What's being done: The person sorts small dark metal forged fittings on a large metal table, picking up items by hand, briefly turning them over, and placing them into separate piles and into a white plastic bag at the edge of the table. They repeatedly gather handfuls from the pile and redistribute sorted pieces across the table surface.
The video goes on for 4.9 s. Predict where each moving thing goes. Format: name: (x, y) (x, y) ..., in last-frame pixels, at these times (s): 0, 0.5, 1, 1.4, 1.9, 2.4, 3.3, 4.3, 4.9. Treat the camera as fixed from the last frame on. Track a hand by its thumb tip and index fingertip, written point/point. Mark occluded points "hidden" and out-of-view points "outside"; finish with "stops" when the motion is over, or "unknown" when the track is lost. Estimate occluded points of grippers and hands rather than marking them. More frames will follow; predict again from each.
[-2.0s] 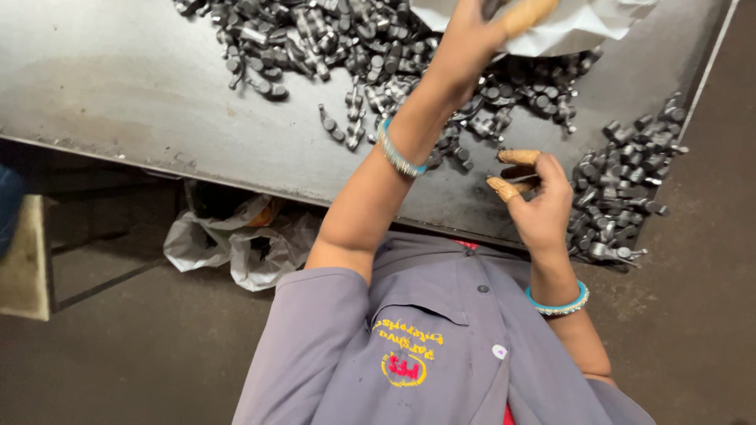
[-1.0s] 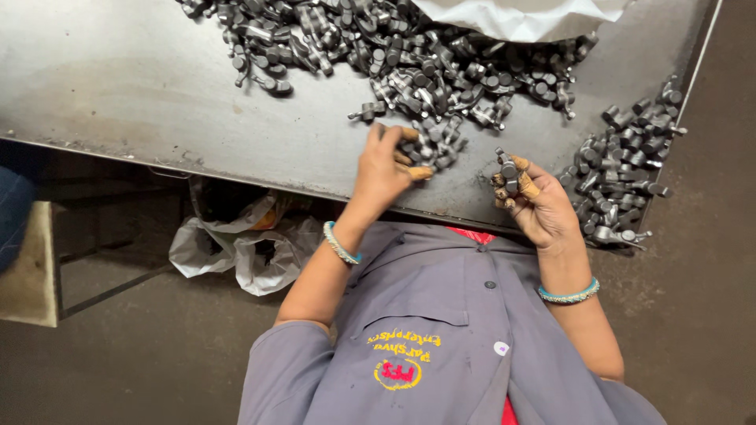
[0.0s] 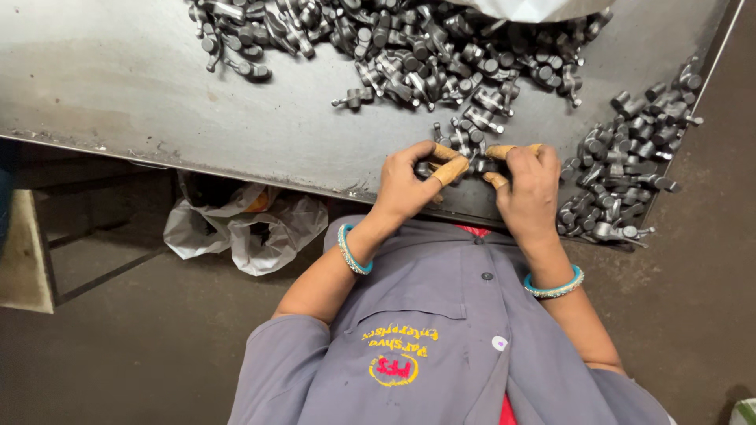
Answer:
dark metal forged fitting: (425, 169) (452, 177) hidden hidden hidden hidden hidden hidden hidden
dark metal forged fitting: (484, 165) (537, 169) (447, 187) hidden hidden hidden hidden hidden hidden
dark metal forged fitting: hidden hidden (492, 164) (492, 165) (527, 167) (443, 195) hidden hidden hidden
handful of dark metal fittings: hidden hidden (445, 186) (401, 154) (433, 169) (442, 192) (442, 174) (458, 144) outside
left hand: (451, 168)/(451, 158) (478, 177)/(485, 166) (455, 158)/(469, 158) (426, 154)/(425, 136) (462, 172)/(467, 157) (451, 162)/(471, 163) (428, 136)/(464, 149) (443, 105)/(483, 113) outside
right hand: (494, 175)/(500, 151) (551, 174)/(534, 152) (499, 186)/(507, 165) (488, 176)/(508, 160) (543, 165)/(534, 154) (502, 154)/(509, 128) (490, 172)/(496, 142) (503, 150)/(517, 131) (486, 149)/(476, 132)

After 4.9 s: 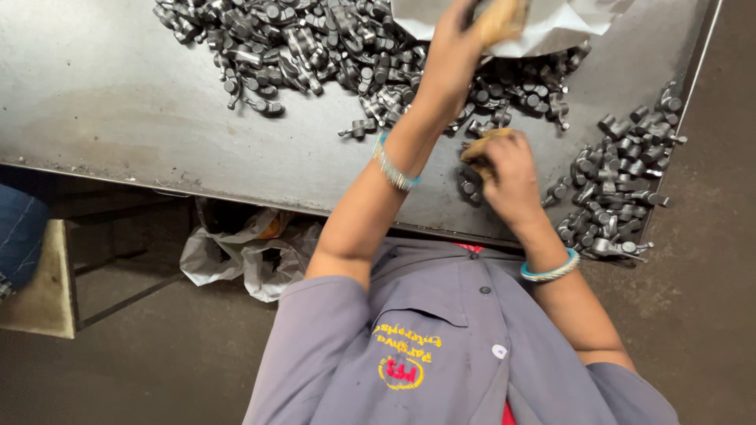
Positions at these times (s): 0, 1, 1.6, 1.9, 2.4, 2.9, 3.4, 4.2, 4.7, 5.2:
dark metal forged fitting: hidden (484, 194) (488, 186) (520, 190) (453, 183) hidden hidden hidden hidden hidden
dark metal forged fitting: hidden (486, 127) (486, 127) (486, 127) (486, 127) (500, 139) (510, 176) hidden hidden hidden
handful of dark metal fittings: hidden hidden hidden hidden (452, 184) (432, 169) (455, 185) (345, 141) (359, 137) (431, 175)
left hand: (506, 0)/outside (459, 167)/(464, 164) (448, 151)/(444, 139) (467, 174)/(472, 146) (438, 148)/(470, 172) (458, 164)/(463, 152) (481, 188)/(480, 184) (381, 136)/(370, 111) (377, 134)/(368, 114) (450, 176)/(445, 159)
right hand: (485, 171)/(475, 155) (496, 196)/(495, 180) (483, 196)/(495, 178) (541, 193)/(523, 177) (481, 162)/(491, 142) (493, 156)/(506, 132) (523, 176)/(522, 159) (432, 139)/(435, 99) (435, 153)/(437, 136) (514, 198)/(523, 171)

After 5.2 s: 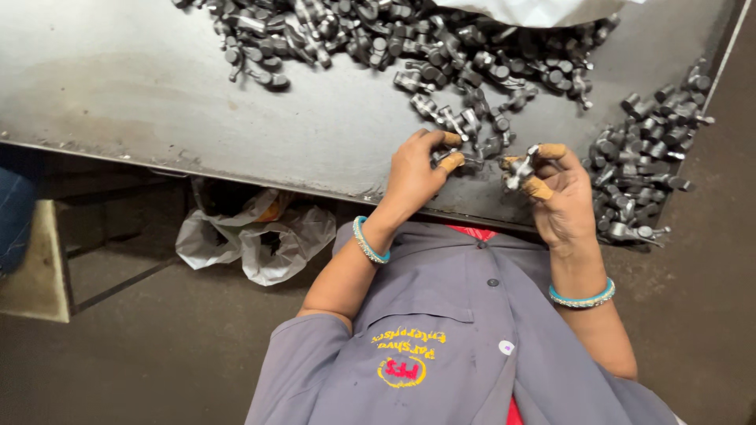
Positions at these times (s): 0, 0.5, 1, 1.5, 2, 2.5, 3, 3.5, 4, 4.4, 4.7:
dark metal forged fitting: (521, 169) (527, 177) (452, 188) hidden hidden hidden hidden hidden hidden hidden hidden
dark metal forged fitting: hidden hidden (489, 150) (532, 167) (464, 182) hidden hidden hidden hidden hidden hidden
handful of dark metal fittings: (442, 157) (457, 187) (450, 192) (462, 193) (459, 189) (458, 179) hidden hidden hidden hidden hidden
dark metal forged fitting: hidden hidden hidden (504, 125) (504, 125) (517, 142) (529, 149) (453, 167) (424, 158) stops
dark metal forged fitting: hidden hidden hidden (519, 100) (519, 100) (519, 100) (519, 100) (519, 100) (516, 119) (525, 138) (529, 140)
left hand: (461, 158)/(457, 140) (476, 170)/(488, 173) (446, 155)/(477, 173) (456, 159)/(494, 182) (449, 153)/(495, 169) (447, 140)/(497, 157) outside (480, 170)/(482, 151) (447, 158)/(450, 145) (456, 160)/(458, 148) (452, 162)/(454, 149)
right hand: (529, 181)/(539, 153) (539, 178)/(534, 159) (498, 156)/(491, 138) (552, 175)/(559, 142) (502, 154)/(521, 130) (526, 151)/(535, 131) (542, 159)/(544, 143) (491, 172)/(505, 135) (516, 135)/(526, 106) (538, 148)/(540, 126) (544, 149)/(535, 127)

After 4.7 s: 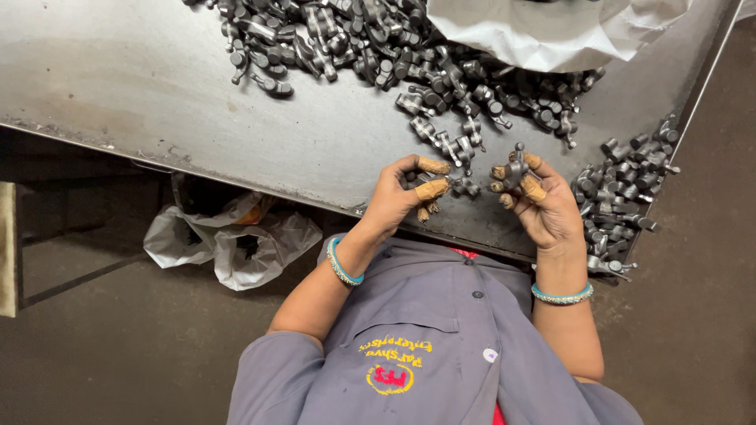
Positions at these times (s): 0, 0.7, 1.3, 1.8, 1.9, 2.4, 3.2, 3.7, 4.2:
dark metal forged fitting: (416, 179) (423, 180) (438, 203) (317, 99) (271, 41) hidden hidden hidden hidden
dark metal forged fitting: (515, 170) (507, 178) (451, 196) (317, 91) (268, 31) hidden hidden hidden hidden
cluster of dark metal fittings: (266, 70) (266, 70) (266, 70) hidden hidden hidden (268, 65) (364, 121) (414, 136)
left hand: (442, 183)/(445, 171) (440, 183)/(446, 169) (440, 165)/(463, 171) (283, 69)/(295, 55) outside outside (295, 99)/(246, 5) (378, 168)/(345, 95) (424, 172)/(402, 110)
right hand: (529, 179)/(521, 158) (506, 191)/(521, 170) (467, 201)/(472, 181) (462, 162)/(476, 131) (464, 163)/(477, 133) (464, 163)/(477, 133) (496, 182)/(503, 172) (454, 176)/(464, 149) (494, 208)/(508, 177)

